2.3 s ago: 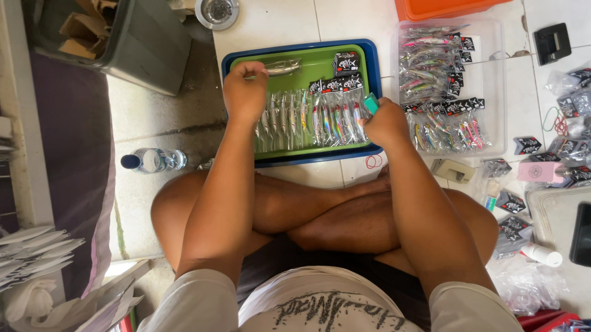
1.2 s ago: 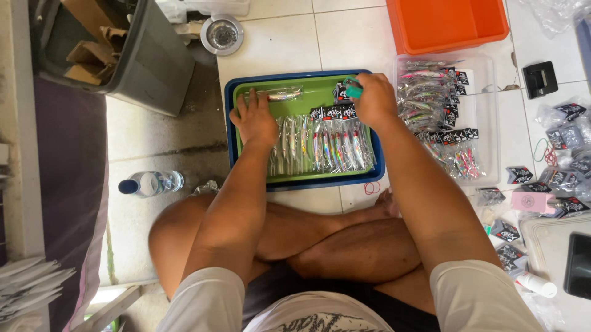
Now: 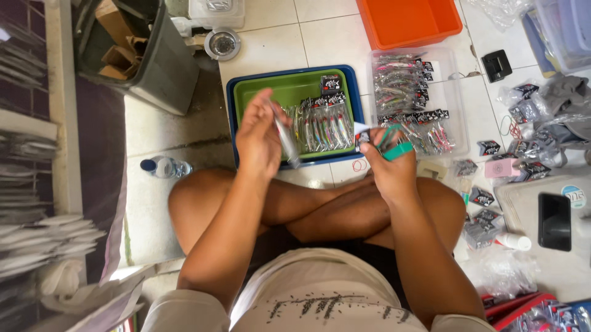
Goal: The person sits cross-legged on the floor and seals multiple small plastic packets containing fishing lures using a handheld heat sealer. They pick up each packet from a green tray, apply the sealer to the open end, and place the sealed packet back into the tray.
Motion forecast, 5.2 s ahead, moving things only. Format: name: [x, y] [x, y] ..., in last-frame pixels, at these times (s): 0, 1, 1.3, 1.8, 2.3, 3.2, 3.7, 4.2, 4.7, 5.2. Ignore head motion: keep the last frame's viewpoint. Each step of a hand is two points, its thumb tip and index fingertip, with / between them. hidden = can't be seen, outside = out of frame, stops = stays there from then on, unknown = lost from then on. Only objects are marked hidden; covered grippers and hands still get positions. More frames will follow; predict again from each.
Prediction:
teal handheld stapler-style sealer: [395, 148] [395, 185] [376, 152] [369, 144] [366, 148] [376, 145] [360, 143] [333, 154] [335, 155] [325, 179]
clear packet with red-headed lure: [287, 144] [320, 209] [321, 190] [323, 175] [322, 172] [326, 169] [315, 166] hidden hidden hidden
black printed header card: [363, 137] [346, 172] [332, 150] [327, 144] [319, 136] [327, 138] [324, 145] [320, 149] [321, 150] [316, 177]
left hand: [270, 107]/[270, 91] [328, 185]/[331, 171] [332, 165]/[321, 137] [321, 145]/[323, 145] [309, 138]/[315, 138] [321, 137]/[324, 140] [312, 144]/[313, 144] [310, 149]/[316, 152] [320, 171]/[320, 141] [318, 191]/[318, 181]
right hand: [362, 144]/[375, 146] [354, 177]/[371, 181] [345, 150]/[358, 153] [337, 141]/[351, 141] [328, 150]/[347, 149] [335, 146]/[355, 143] [334, 149]/[344, 140] [326, 168]/[326, 147] [330, 170]/[329, 150] [324, 189]/[325, 172]

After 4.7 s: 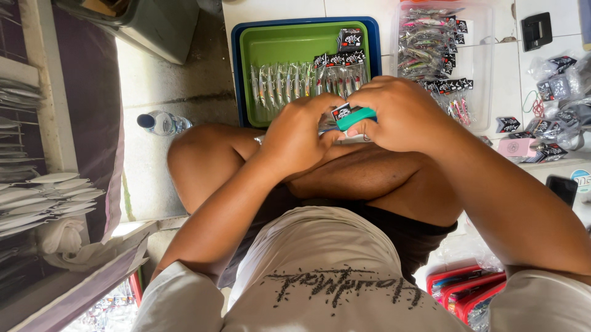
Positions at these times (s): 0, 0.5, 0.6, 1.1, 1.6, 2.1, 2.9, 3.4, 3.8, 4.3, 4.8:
teal handheld stapler-style sealer: [356, 118] [340, 144] [341, 148] [359, 117] [375, 80] [370, 89] [359, 90] [335, 90] [320, 86] [324, 90] [349, 82]
clear packet with red-headed lure: hidden hidden hidden [323, 116] [356, 86] [355, 84] [355, 79] [359, 85] [359, 85] [359, 85] hidden
black printed header card: [341, 113] [330, 141] [329, 139] [310, 82] [351, 53] stops
left hand: [339, 137]/[341, 102] [331, 156]/[332, 145] [331, 156]/[329, 145] [319, 84]/[313, 82] [283, 75]/[280, 76] [307, 108]/[308, 109] [304, 107]/[306, 108] [300, 102]/[298, 104] [296, 93]/[300, 98] [302, 83]/[306, 80] [318, 73]/[323, 71]
right hand: [348, 135]/[349, 112] [339, 155]/[341, 136] [336, 161]/[341, 136] [333, 132]/[349, 123] [364, 90]/[372, 87] [354, 96]/[358, 95] [346, 96]/[351, 93] [327, 98]/[336, 90] [320, 97]/[326, 91] [315, 93]/[323, 79] [326, 85]/[338, 83]

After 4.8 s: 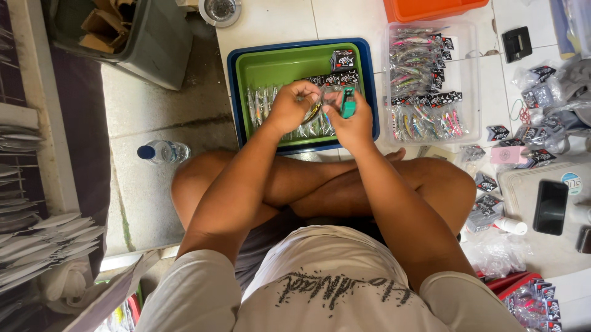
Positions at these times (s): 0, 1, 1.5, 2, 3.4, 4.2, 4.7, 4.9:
teal handheld stapler-style sealer: [348, 103] [347, 56] [379, 43] [375, 94] [379, 131] [367, 134] [361, 140] [360, 140]
clear packet with yellow lure: [313, 111] [294, 76] [311, 92] [341, 118] [337, 162] [328, 147] stops
black printed header card: [344, 60] [339, 57] [348, 45] [344, 96] [338, 128] [338, 131] [347, 138] [348, 137]
left hand: [316, 94]/[321, 92] [291, 63]/[302, 66] [314, 75]/[320, 74] [338, 115]/[342, 89] [332, 129]/[335, 131] [325, 130]/[327, 131] [335, 138]/[338, 141] [336, 137]/[339, 141]
right hand: [326, 107]/[337, 105] [355, 62]/[350, 52] [352, 50]/[359, 45] [354, 95]/[360, 90] [343, 137]/[366, 129] [358, 145]/[359, 115] [356, 159]/[355, 135] [357, 160]/[358, 134]

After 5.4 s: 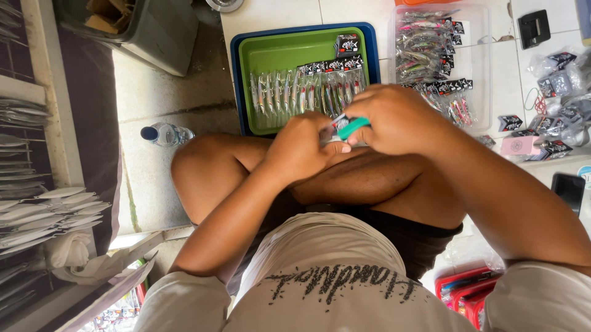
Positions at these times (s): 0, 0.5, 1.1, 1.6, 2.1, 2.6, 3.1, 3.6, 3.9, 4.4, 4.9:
teal handheld stapler-style sealer: [353, 127] [360, 139] [325, 91] [310, 98] [298, 102] [299, 103] [329, 98] [370, 46] [359, 37] [374, 12] [348, 42]
clear packet with yellow lure: [327, 135] [315, 156] [320, 86] [314, 90] [321, 94] [321, 94] [321, 94] [321, 94] [321, 94] [321, 94] hidden
black printed header card: [339, 124] [314, 128] [318, 67] [315, 71] [321, 67] [321, 67] [321, 67] [321, 67] [321, 67] [321, 67] hidden
clear packet with green lure: [295, 93] [295, 93] [295, 93] [295, 93] [295, 93] [302, 97] [309, 101] [309, 64] [293, 61] [304, 73] [320, 92]
black printed header card: [348, 44] [348, 44] [348, 44] [348, 44] [348, 44] [348, 44] [348, 44] [348, 44] [347, 43] [347, 21] [317, 57]
left hand: [341, 150]/[335, 136] [321, 130]/[318, 132] [273, 70]/[271, 69] [280, 82]/[282, 83] [272, 59]/[274, 61] [269, 53]/[276, 51] [292, 106]/[309, 88] [304, 66]/[313, 52] [298, 48]/[300, 46] [311, 54]/[312, 49] [325, 70]/[319, 54]
right hand: [349, 146]/[354, 125] [344, 164]/[356, 134] [316, 103]/[328, 93] [311, 108]/[317, 99] [303, 116]/[306, 116] [302, 123]/[305, 122] [310, 101]/[314, 95] [352, 54]/[357, 53] [353, 48]/[357, 35] [348, 23]/[355, 16] [324, 57]/[336, 49]

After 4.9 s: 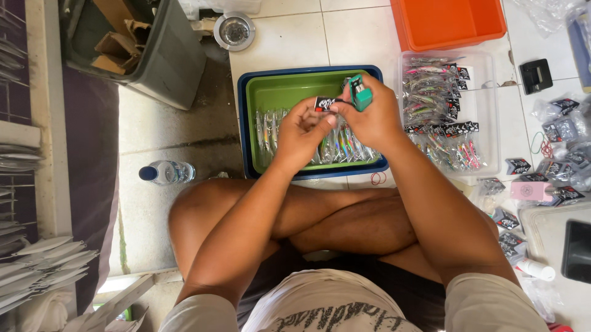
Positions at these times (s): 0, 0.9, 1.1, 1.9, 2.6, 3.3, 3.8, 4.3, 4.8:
teal handheld stapler-style sealer: [359, 93] [358, 113] [358, 113] [358, 113] [359, 113] [359, 112] [372, 107] [376, 103] [376, 102]
black printed header card: [326, 104] [326, 107] [326, 107] [323, 106] [323, 106] [325, 106] [336, 106] stops
left hand: [334, 118]/[328, 101] [320, 106]/[320, 103] [319, 106]/[320, 103] [317, 106]/[320, 102] [316, 106]/[319, 102] [319, 104]/[320, 101] [327, 111]/[329, 104] [337, 120]/[335, 113] [338, 118]/[336, 112]
right hand: [334, 106]/[347, 100] [332, 122]/[347, 117] [332, 122]/[347, 116] [328, 120]/[345, 116] [328, 121]/[346, 115] [332, 121]/[348, 115] [344, 111]/[358, 109] [347, 107]/[361, 106] [347, 107]/[359, 108]

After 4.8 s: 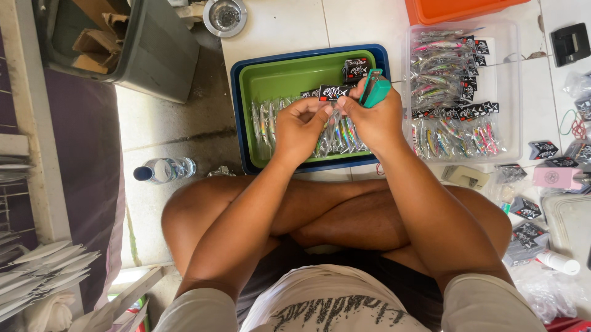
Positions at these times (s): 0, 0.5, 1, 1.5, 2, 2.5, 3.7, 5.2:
teal handheld stapler-style sealer: [374, 89] [370, 93] [363, 113] [349, 126] [345, 126] [339, 126] [381, 85] [378, 62]
clear packet with green lure: [327, 129] [325, 130] [322, 126] hidden hidden hidden [349, 81] [314, 129]
black printed header card: [334, 92] [331, 94] [336, 107] [338, 119] [333, 121] [330, 119] [349, 32] [312, 96]
left hand: [333, 109]/[331, 101] [319, 101]/[323, 100] [323, 108]/[325, 115] [329, 119]/[326, 126] [330, 140]/[324, 129] [323, 135]/[324, 125] [278, 66]/[279, 52] [293, 149]/[290, 152]
right hand: [342, 95]/[356, 96] [337, 100]/[351, 99] [351, 128]/[354, 98] [343, 138]/[340, 119] [337, 139]/[334, 122] [338, 136]/[333, 118] [356, 93]/[362, 90] [372, 69]/[377, 64]

